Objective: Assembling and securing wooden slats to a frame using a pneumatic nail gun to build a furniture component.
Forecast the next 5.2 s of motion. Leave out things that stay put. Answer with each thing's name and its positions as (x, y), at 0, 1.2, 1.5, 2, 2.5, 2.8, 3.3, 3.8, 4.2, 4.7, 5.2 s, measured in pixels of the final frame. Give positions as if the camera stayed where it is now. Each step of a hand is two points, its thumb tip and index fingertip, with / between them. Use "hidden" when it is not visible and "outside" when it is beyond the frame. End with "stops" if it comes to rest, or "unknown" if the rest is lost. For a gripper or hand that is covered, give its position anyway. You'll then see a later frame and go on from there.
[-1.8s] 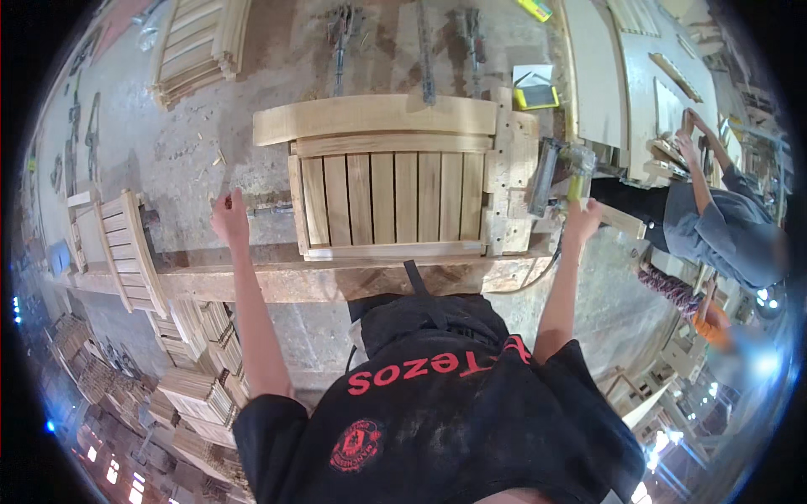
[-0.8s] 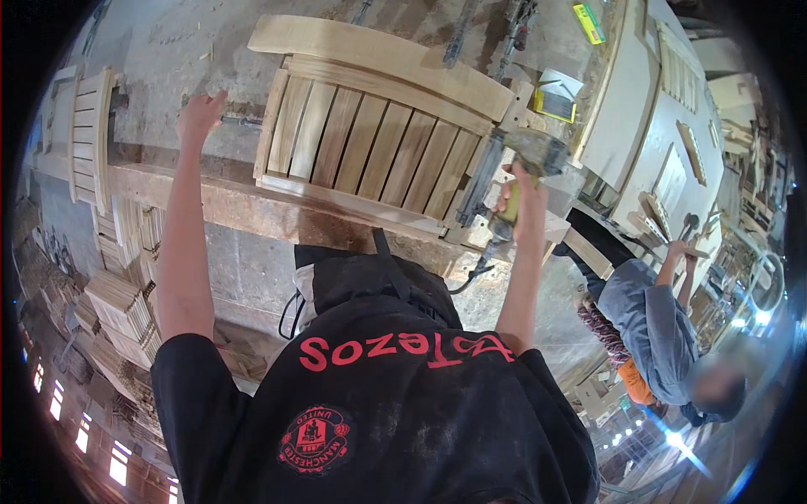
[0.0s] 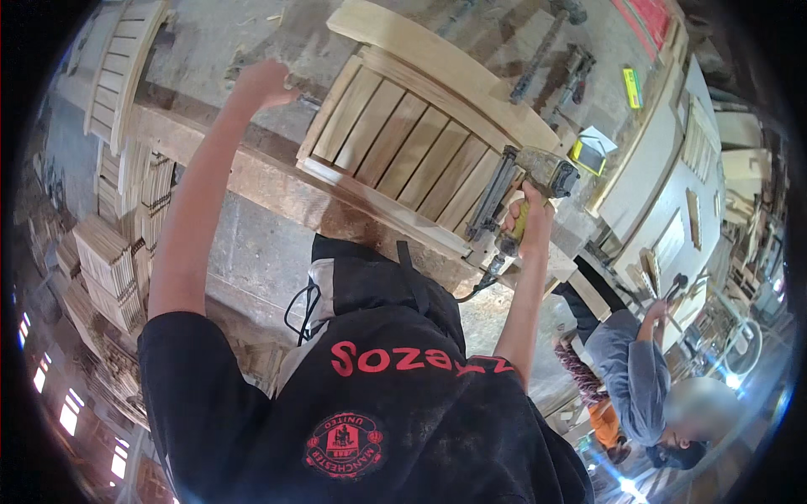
pneumatic nail gun: (520, 192) (448, 127) (422, 102) (401, 99) (344, 201) (344, 195) (363, 226) (359, 225) (356, 222) (400, 245) (425, 257)
red-handled toggle clamp: (267, 86) (257, 83) (252, 86) (242, 80) hidden hidden hidden hidden (271, 89) (281, 79) (273, 83)
left hand: (294, 90)/(277, 83) (292, 61)/(290, 64) (292, 58)/(290, 59) (299, 60)/(297, 62) (305, 61)/(299, 60) (300, 56)/(297, 55) (292, 51)/(286, 50) (286, 58)/(278, 65) (288, 59)/(280, 61) (282, 57)/(277, 62) (275, 52)/(271, 57)
right hand: (525, 184)/(516, 192) (445, 123)/(445, 134) (413, 101)/(416, 109) (387, 111)/(395, 120) (352, 229)/(357, 195) (349, 225)/(355, 193) (372, 252)/(385, 218) (372, 253)/(388, 224) (370, 251)/(389, 229) (407, 276)/(423, 247) (431, 287)/(448, 259)

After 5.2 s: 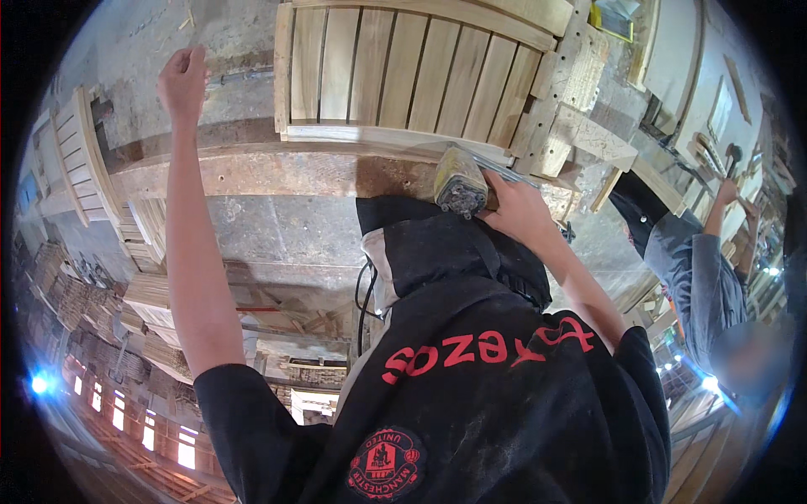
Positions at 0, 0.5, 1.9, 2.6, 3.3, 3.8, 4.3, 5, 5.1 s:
pneumatic nail gun: (463, 181) (506, 193) (593, 141) stops
short wooden spacer strip: (284, 69) (284, 69) (284, 69) (284, 69) (284, 69) (281, 67) (274, 51) (266, 61) (270, 50)
red-handled toggle clamp: (221, 73) (213, 75) (188, 88) stops
left hand: (202, 47)/(203, 53) (183, 52)/(194, 56) (178, 69)/(175, 65) unknown
right hand: (479, 214)/(490, 176) (516, 222)/(523, 186) (551, 110)/(546, 108) outside unknown

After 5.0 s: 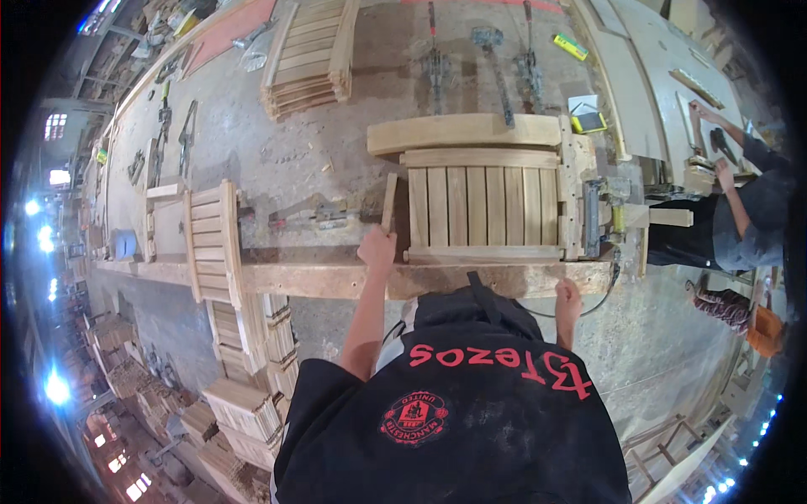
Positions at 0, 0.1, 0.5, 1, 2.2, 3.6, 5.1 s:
slatted wooden panel: (482, 205) (482, 205) (480, 204) (488, 192) (219, 258) (214, 248) (213, 241)
left hand: (392, 234)/(381, 235) (396, 229)/(385, 230) (413, 222)/(388, 208) (444, 195)/(419, 195) (216, 301)/(221, 306) (254, 303)/(248, 309) (273, 292)/(279, 298)
right hand: (561, 285)/(566, 278) (564, 279)/(568, 273) (556, 236)/(558, 226) (550, 207)/(559, 196) (208, 193)/(213, 184) (249, 174)/(241, 175) (348, 46)/(359, 50)

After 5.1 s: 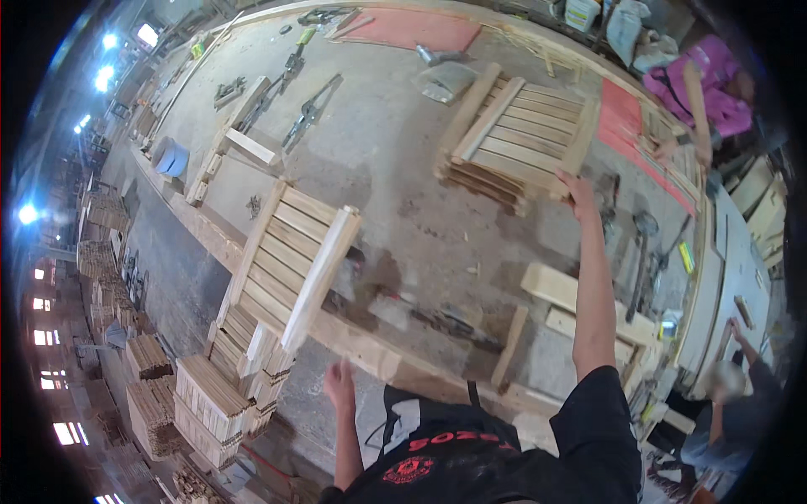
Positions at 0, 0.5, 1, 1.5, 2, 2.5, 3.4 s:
slatted wooden panel: (527, 132) (535, 298) (482, 311) (564, 378) (559, 359) (565, 364) (567, 370)
left hand: (346, 358)/(345, 363) (471, 337)/(498, 323) (429, 367)/(425, 343) (551, 385)/(535, 367) (524, 342)/(507, 333) (528, 344)/(514, 334) (506, 361)/(495, 354)
right hand: (560, 171)/(560, 177) (546, 371)/(546, 350) (528, 436)/(537, 432) (568, 421)/(575, 412) (562, 412)/(566, 409) (564, 405)/(566, 400) (565, 405)/(570, 404)

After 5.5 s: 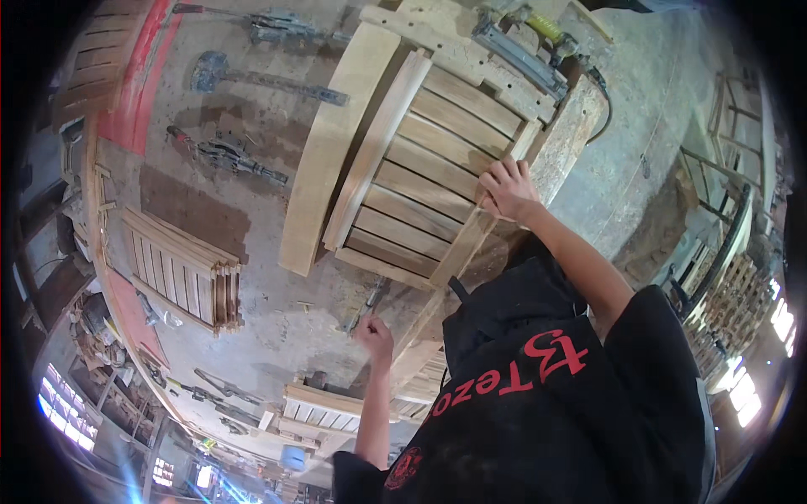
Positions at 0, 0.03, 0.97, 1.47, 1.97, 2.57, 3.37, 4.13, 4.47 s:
red-handled toggle clamp: (366, 312) (367, 308) (356, 309) (359, 314) (356, 306) (357, 316) (350, 315) (350, 317) (344, 318)
red-handled toggle clamp: (224, 154) (224, 154) (224, 154) (224, 154) (224, 154) (224, 154) (224, 154) (230, 142) (221, 179)
red-handled toggle clamp: (280, 25) (280, 25) (280, 25) (298, 26) (318, 27) (278, 23) (274, 32) stops
left hand: (373, 318)/(376, 328) (373, 316)/(376, 325) (358, 310)/(365, 309) (361, 327)/(374, 328) (363, 320)/(375, 321) (374, 325)/(384, 331) (365, 314)/(375, 315) (375, 300)/(383, 309) (375, 303)/(382, 318)
right hand: (488, 190)/(488, 177) (488, 190)/(488, 177) outside unknown

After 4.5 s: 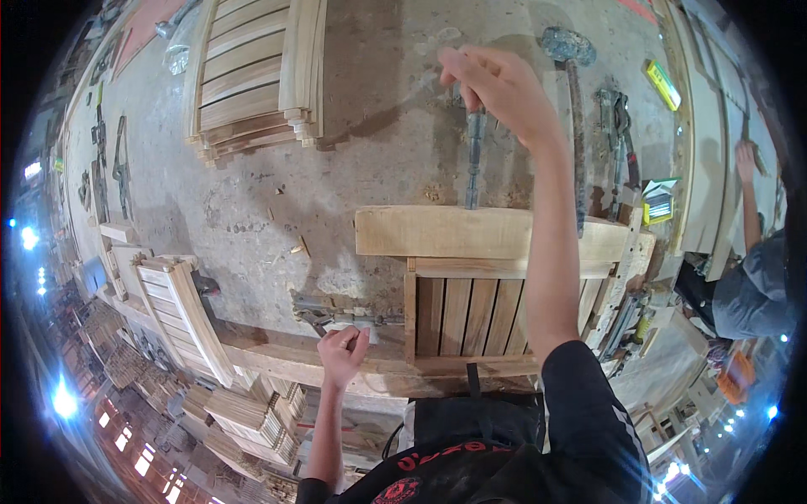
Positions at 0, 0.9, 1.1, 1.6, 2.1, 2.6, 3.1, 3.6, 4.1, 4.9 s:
pneumatic nail gun: (627, 321) (627, 321) (627, 321) (627, 321) (627, 303) (624, 307) (630, 337) (631, 340) (616, 322) (607, 325)
red-handled toggle clamp: (328, 312) (323, 311) (323, 311) (332, 310) (334, 288) (329, 295) (335, 295) (335, 302) (332, 304) (336, 310)
left hand: (363, 331)/(354, 347) (350, 346)/(353, 358) (353, 343)/(345, 361) (336, 306)/(333, 318) (339, 276)/(335, 281) (335, 288)/(333, 288) (340, 286)/(337, 287) (341, 291)/(342, 293) stops
right hand: (446, 61)/(448, 85) (441, 139)/(449, 131) (434, 119)/(449, 128) (555, 213)/(541, 215) (636, 298)/(651, 291) (637, 303)/(652, 297) (641, 320)/(636, 321) (633, 317)/(631, 320) (618, 305)/(615, 308) (606, 306)/(605, 309)

